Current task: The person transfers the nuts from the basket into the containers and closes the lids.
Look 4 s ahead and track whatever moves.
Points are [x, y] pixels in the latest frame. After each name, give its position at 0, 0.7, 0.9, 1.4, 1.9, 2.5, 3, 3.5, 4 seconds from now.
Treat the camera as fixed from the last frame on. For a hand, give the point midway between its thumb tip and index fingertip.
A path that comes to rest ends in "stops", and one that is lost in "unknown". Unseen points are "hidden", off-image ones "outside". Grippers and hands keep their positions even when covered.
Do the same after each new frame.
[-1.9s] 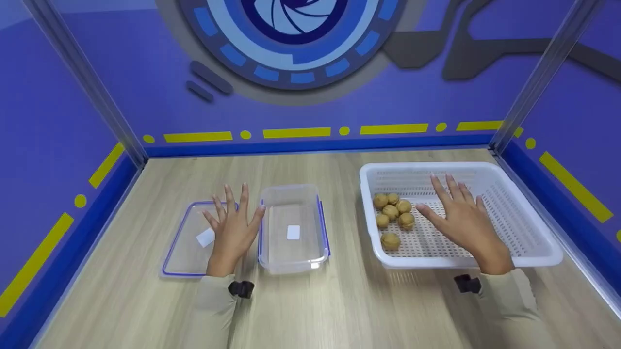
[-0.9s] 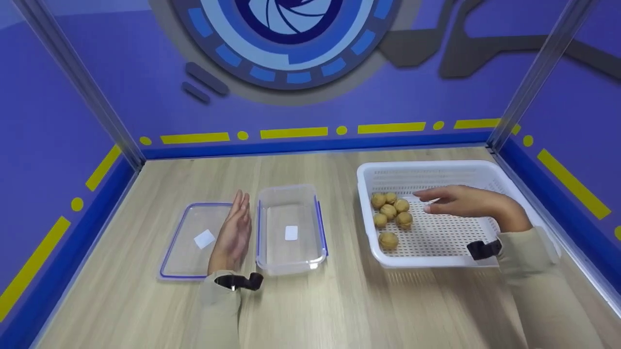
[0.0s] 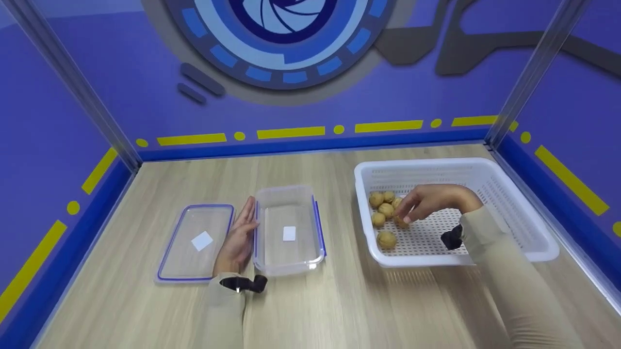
walnut: [386, 239] [386, 239] [386, 239] [385, 240] [386, 239] [386, 237] [387, 228] [388, 223] [385, 213]
right hand: [403, 223] [395, 234] [392, 238] [390, 240] [388, 243] [388, 242] [388, 234] [390, 226] [387, 218]

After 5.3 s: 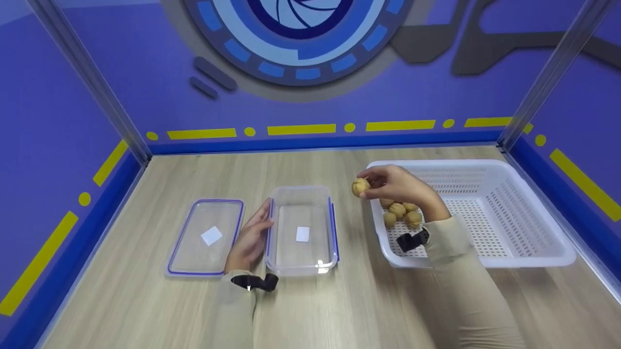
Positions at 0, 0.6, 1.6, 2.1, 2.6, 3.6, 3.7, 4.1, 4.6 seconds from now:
walnut: [361, 187] [330, 186] [298, 194] [293, 199] [291, 204] [290, 220] [288, 222] [287, 227] [285, 227]
right hand: [362, 192] [333, 191] [301, 198] [296, 203] [295, 208] [293, 222] [292, 224] [288, 229] [289, 229]

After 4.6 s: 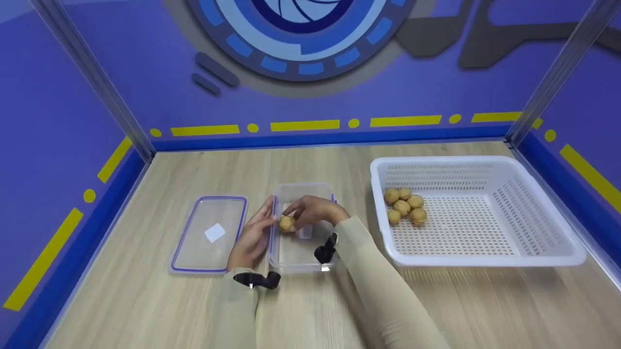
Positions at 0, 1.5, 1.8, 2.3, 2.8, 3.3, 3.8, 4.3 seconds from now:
right hand: [292, 226] [295, 210] [299, 204] [311, 195] [332, 192] [361, 188] [383, 188] [401, 197]

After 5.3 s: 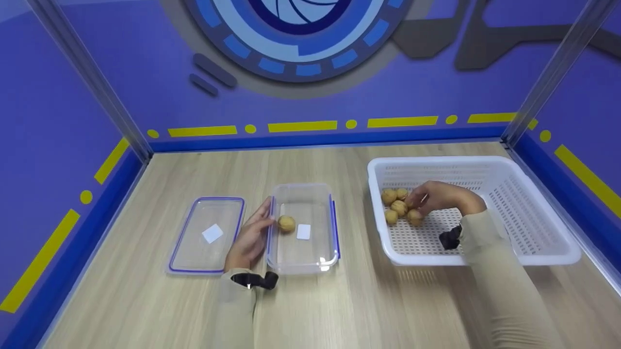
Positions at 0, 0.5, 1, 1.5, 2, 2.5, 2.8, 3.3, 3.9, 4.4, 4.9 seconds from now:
walnut: [414, 217] [415, 218] [413, 220] [414, 222] [414, 218] [414, 212] [412, 208] [408, 200] [396, 193] [383, 190] [364, 187]
right hand: [416, 215] [418, 220] [417, 226] [418, 228] [417, 224] [416, 217] [415, 213] [410, 205] [398, 198] [385, 194] [366, 192]

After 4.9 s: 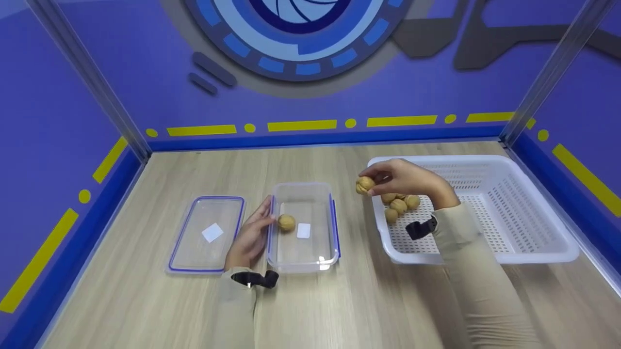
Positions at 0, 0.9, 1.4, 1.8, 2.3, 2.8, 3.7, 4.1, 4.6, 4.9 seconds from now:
walnut: [365, 185] [326, 186] [312, 183] [303, 186] [294, 190] [291, 196] [292, 206] [295, 210] stops
right hand: [366, 191] [329, 191] [315, 188] [307, 190] [299, 193] [296, 200] [299, 209] stops

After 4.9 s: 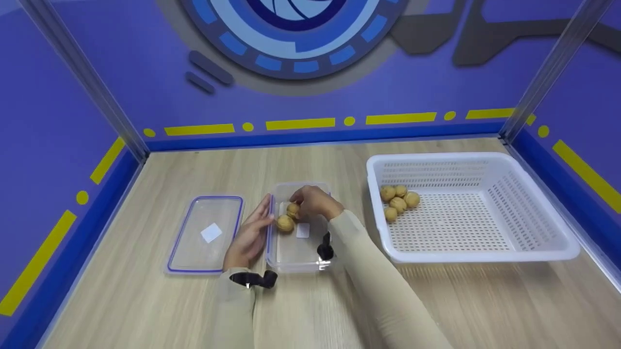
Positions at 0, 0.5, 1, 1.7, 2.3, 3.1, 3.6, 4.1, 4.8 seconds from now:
right hand: [299, 212] [299, 206] [302, 195] [317, 182] [336, 174] [370, 175] [394, 183] [410, 193] [414, 201]

